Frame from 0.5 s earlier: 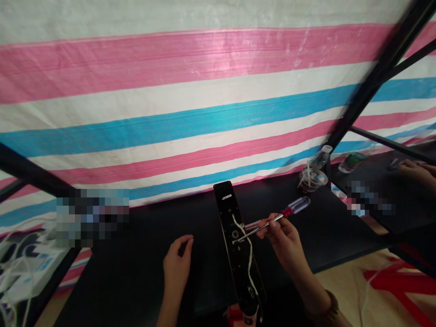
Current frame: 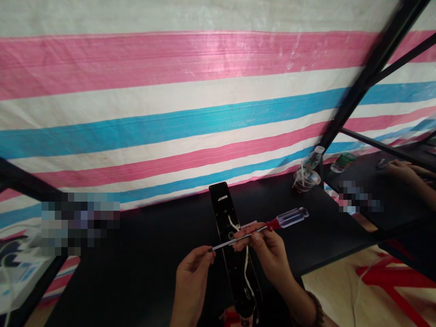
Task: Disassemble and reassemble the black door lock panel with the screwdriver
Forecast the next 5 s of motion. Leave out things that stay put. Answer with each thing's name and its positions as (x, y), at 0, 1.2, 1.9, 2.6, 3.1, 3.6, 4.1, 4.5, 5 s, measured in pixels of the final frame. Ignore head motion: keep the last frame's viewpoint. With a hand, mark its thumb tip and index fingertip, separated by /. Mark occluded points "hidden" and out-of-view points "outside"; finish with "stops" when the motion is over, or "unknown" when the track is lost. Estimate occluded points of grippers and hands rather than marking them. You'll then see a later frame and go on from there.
screwdriver with clear purple and red handle: (264, 228) (310, 296) (313, 264) (301, 251) (296, 254) (254, 246) (255, 242) (269, 238) (277, 233)
small dark screw: (211, 249) (220, 264) (219, 269) (221, 266) (227, 257) (225, 251) (224, 247) (224, 244) (228, 250)
left hand: (212, 253)/(208, 249) (221, 266)/(217, 267) (215, 272)/(214, 273) (218, 270)/(218, 273) (226, 265)/(219, 248) (228, 247)/(222, 235) (229, 247)/(222, 236) (224, 248)/(224, 241) (228, 255)/(232, 255)
right hand: (255, 233)/(248, 234) (274, 299)/(266, 284) (286, 269)/(279, 264) (281, 257)/(274, 254) (274, 257)/(267, 257) (241, 247)/(236, 244) (244, 243)/(238, 240) (253, 240)/(246, 242) (262, 237)/(257, 240)

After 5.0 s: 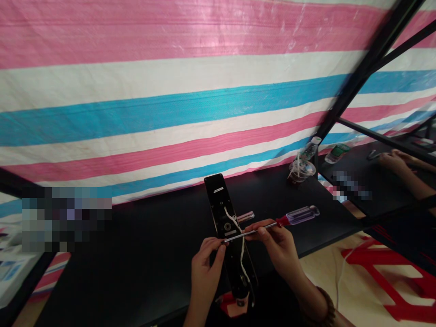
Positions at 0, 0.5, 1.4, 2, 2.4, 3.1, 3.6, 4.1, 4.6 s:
screwdriver with clear purple and red handle: (274, 223) (275, 232) (269, 245) (265, 235) (248, 232) (260, 233) (268, 227) (298, 271) (245, 228)
small dark screw: (224, 241) (219, 244) (216, 243) (216, 232) (216, 231) (216, 231) (222, 252) (229, 298) hidden
left hand: (224, 246)/(228, 246) (213, 243)/(216, 241) (215, 242)/(217, 238) (209, 236)/(221, 233) (225, 236)/(217, 228) (215, 236)/(214, 229) (225, 257)/(223, 257) (231, 296)/(233, 308) (225, 240)/(218, 228)
right hand: (259, 228)/(253, 231) (259, 236)/(254, 237) (248, 250)/(240, 250) (247, 235)/(241, 234) (235, 233)/(229, 231) (245, 233)/(238, 233) (252, 236)/(244, 240) (271, 289)/(258, 294) (233, 230)/(226, 228)

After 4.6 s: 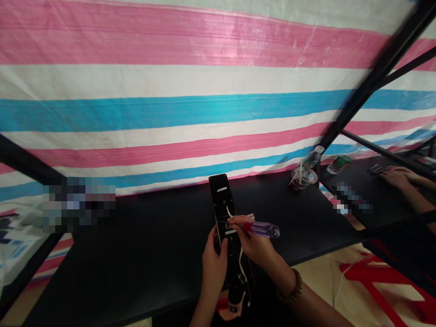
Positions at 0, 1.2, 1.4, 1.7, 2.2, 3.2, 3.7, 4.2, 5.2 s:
screwdriver with clear purple and red handle: (247, 226) (231, 214) (229, 213) (227, 211) (221, 215) (226, 224) (227, 223) (225, 219) (230, 218)
left hand: (225, 238)/(219, 226) (226, 240)/(218, 227) (225, 240)/(218, 228) (224, 237)/(217, 227) (221, 228)/(217, 218) (217, 228)/(221, 221) stops
right hand: (236, 226)/(229, 224) (225, 220)/(218, 221) (222, 219)/(217, 222) (224, 219)/(212, 221) (219, 220)/(215, 225) (220, 227)/(210, 228) (221, 225)/(215, 228) (220, 224)/(215, 229) (222, 222)/(219, 223)

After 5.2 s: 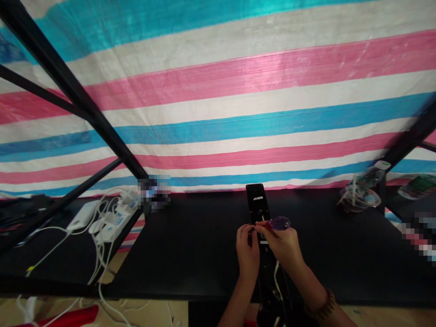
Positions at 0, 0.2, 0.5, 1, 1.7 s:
screwdriver with clear purple and red handle: (268, 224) (272, 228) (319, 229) (330, 238) (319, 241)
left hand: (254, 232)/(256, 228) (253, 235)/(256, 229) (251, 236)/(252, 227) (216, 227)/(214, 221) (240, 236)/(241, 236)
right hand: (260, 227)/(257, 227) (262, 228)/(259, 227) (305, 223)/(296, 225) (316, 236)/(307, 234) (304, 241)/(296, 240)

